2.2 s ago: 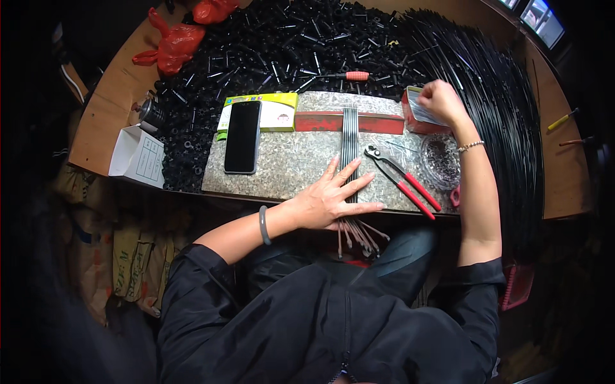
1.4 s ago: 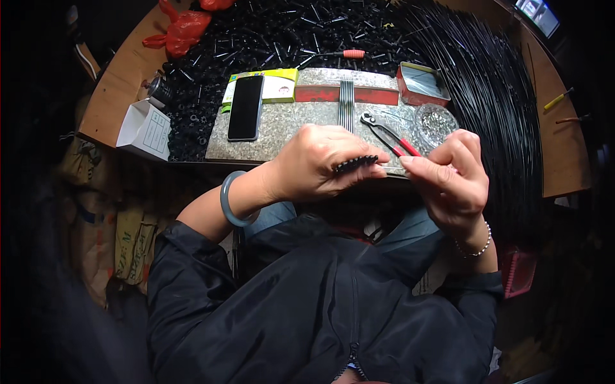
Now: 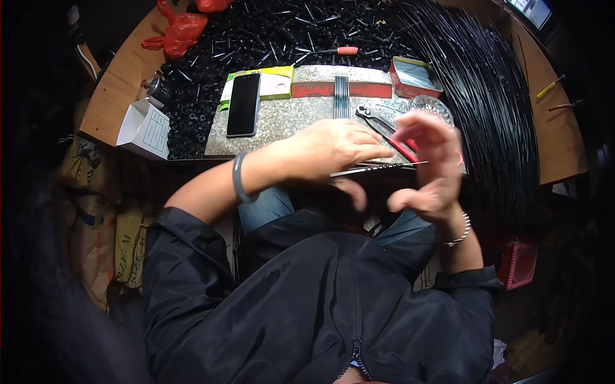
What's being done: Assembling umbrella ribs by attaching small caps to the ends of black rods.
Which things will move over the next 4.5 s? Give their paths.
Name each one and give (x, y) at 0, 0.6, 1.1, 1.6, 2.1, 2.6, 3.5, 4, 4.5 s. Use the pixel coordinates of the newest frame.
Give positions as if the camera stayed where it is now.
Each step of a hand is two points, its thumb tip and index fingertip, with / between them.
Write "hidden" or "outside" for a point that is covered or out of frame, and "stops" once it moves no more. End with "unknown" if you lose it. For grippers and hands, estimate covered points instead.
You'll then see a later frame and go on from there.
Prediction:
bundle of black umbrella ribs: (346, 144) (435, 220) (402, 208) (364, 194) (370, 230) (349, 259) (356, 250) (357, 249) (355, 256)
thin metal wire: (384, 167) (548, 269) hidden hidden hidden (372, 176) (384, 169) (384, 169) (381, 174)
left hand: (352, 199)/(382, 150) (380, 206)/(377, 187) (379, 218)/(379, 191) (383, 151)/(394, 91) (413, 201)/(434, 192) (348, 147)/(360, 139) (261, 58)/(258, 51) (325, 71)/(320, 67) (358, 65)/(352, 59)
right hand: (372, 203)/(397, 124) (519, 236)/(499, 238) (348, 196)/(348, 196) (339, 219)/(331, 219) (375, 209)/(343, 196) (363, 188)/(344, 201) (375, 181)/(355, 191) (375, 180)/(356, 191) unknown

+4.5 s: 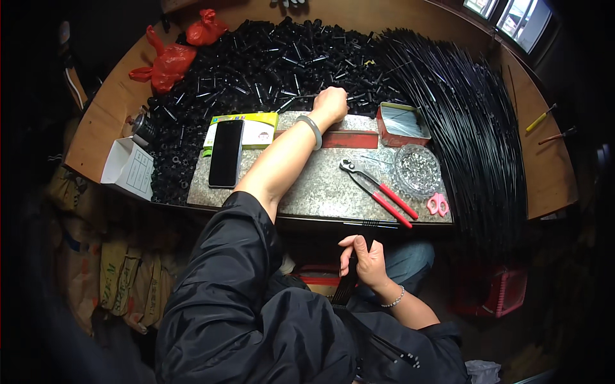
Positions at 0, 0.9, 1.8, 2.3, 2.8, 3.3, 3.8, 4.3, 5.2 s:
bundle of black umbrella ribs: (337, 309) (334, 320) (330, 324) (330, 324) (330, 324) (333, 325) stops
thin metal wire: (366, 230) (359, 243) (353, 250) (352, 250) (351, 250) (349, 250) (346, 252) (342, 252) (334, 252)
slim black plastic runner sleeve: hidden (324, 171) (326, 230) (330, 235) (335, 237) (334, 241) stops
flared black plastic cap: hidden (314, 172) (302, 225) (304, 229) (304, 232) (291, 248) (297, 245) (299, 243) (294, 240)
left hand: (347, 109)/(341, 102) (331, 183)/(321, 165) (324, 232)/(337, 226) (328, 237)/(337, 236) (333, 241)/(341, 239) (309, 249)/(337, 237) (331, 256)/(335, 238) (330, 258)/(335, 251) (325, 256)/(330, 250)

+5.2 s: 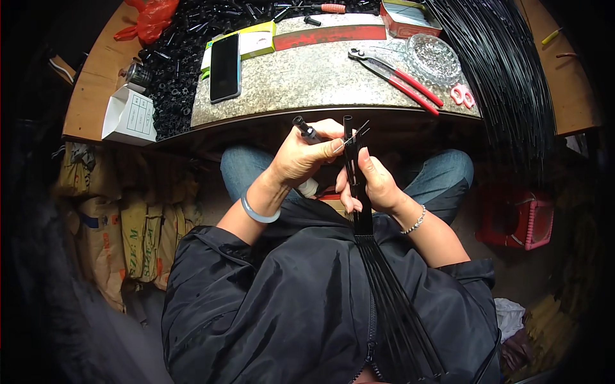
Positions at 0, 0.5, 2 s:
flared black plastic cap: (306, 130) (294, 96) (344, 95)
left hand: (343, 143)/(349, 138) (301, 89)/(316, 84) (348, 115)/(357, 117)

